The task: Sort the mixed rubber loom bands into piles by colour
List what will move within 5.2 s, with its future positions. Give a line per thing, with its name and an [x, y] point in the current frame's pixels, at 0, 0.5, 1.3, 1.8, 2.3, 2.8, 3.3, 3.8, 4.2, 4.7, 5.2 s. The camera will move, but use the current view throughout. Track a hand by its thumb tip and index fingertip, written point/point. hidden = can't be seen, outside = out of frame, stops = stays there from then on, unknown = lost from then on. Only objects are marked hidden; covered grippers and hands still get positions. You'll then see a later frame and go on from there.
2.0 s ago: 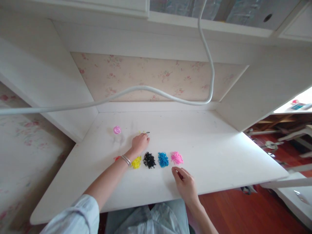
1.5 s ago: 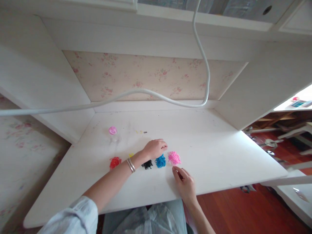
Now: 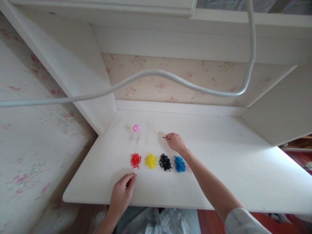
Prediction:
small clear bottle: [137, 135] [137, 135] [137, 135] [137, 135] [137, 135] [137, 135] [137, 135] [137, 135] [137, 134] [165, 179] [160, 207]
pink bottle cap: [136, 128] [136, 128] [136, 128] [136, 128] [136, 128] [136, 128] [136, 128] [136, 128] [138, 128] [176, 169] [177, 204]
yellow loom band: [156, 132] [156, 132] [156, 132] [156, 132] [156, 132] [155, 132] [151, 155] hidden hidden hidden hidden
left hand: [135, 177]/[137, 175] [147, 160]/[149, 160] [161, 134]/[160, 135] [150, 159]/[150, 160] [143, 166]/[144, 164] [130, 176]/[132, 174] [132, 176]/[133, 176] [135, 158]/[132, 152] [141, 134]/[138, 131] [171, 183]/[167, 171] [160, 231]/[166, 223]
right hand: [168, 138]/[166, 139] [171, 158]/[168, 163] [181, 186]/[176, 184] [174, 163]/[170, 165] [158, 137]/[157, 135] [157, 133]/[155, 134] [153, 155]/[151, 158] [160, 160]/[156, 163] [171, 179]/[168, 183] [168, 163]/[170, 167] [170, 211]/[166, 202]

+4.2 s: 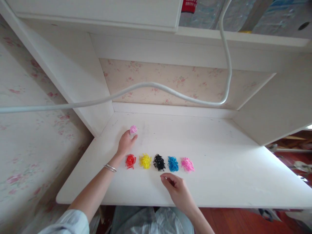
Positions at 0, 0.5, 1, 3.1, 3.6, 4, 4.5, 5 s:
small clear bottle: [133, 136] [158, 177] [151, 203] [159, 214] [163, 225] [151, 175] [157, 139] [162, 137]
pink bottle cap: [133, 129] [167, 167] [165, 197] hidden hidden [187, 155] [183, 144] [183, 141]
left hand: [137, 135]/[134, 133] [163, 181]/[159, 170] [150, 222]/[157, 217] [166, 200]/[175, 202] outside/[165, 230] [154, 182]/[156, 172] [160, 144]/[158, 138] [164, 142]/[163, 136]
right hand: [163, 178]/[161, 182] [159, 162]/[162, 165] [158, 203]/[156, 196] [181, 226]/outside [189, 232]/outside [184, 158]/[184, 152] [181, 146]/[182, 144] [183, 144]/[181, 135]

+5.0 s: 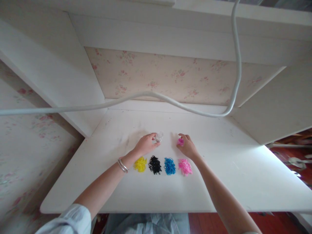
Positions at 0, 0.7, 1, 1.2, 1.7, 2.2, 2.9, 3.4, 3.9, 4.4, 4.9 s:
pink loom band: hidden hidden hidden hidden hidden hidden [181, 159] [163, 138] [160, 132] hidden hidden
left hand: [159, 144]/[159, 137] [149, 148]/[147, 141] [164, 175]/[165, 177] [176, 176]/[176, 178] [179, 169]/[181, 171] [181, 163]/[181, 164] [180, 159]/[182, 158] [164, 142]/[165, 140] [158, 135]/[160, 131] [154, 139]/[156, 137] [151, 181]/[154, 180]
right hand: [180, 145]/[178, 135] [181, 145]/[182, 136] [192, 162]/[191, 160] [191, 173]/[189, 169] [191, 172]/[188, 169] [190, 174]/[188, 169] [188, 173]/[186, 167] [184, 173]/[180, 168] [187, 174]/[184, 170] [190, 171]/[187, 169] [197, 167]/[194, 166]

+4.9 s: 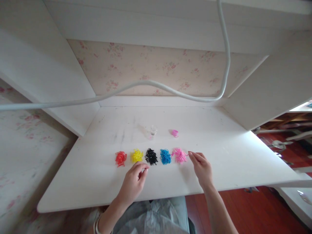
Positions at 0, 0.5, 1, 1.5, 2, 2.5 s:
pink loom band: [187, 154] [173, 133] [154, 126] hidden hidden hidden
left hand: [147, 170]/[150, 169] [143, 174]/[146, 175] [142, 176]/[147, 176] [144, 176]/[149, 175] [175, 169]/[174, 170] [174, 163]/[176, 162]
right hand: [190, 154]/[188, 154] [175, 135]/[173, 135] [156, 123]/[155, 124] [166, 129]/[165, 131] [186, 165]/[183, 165] [185, 165]/[182, 164]

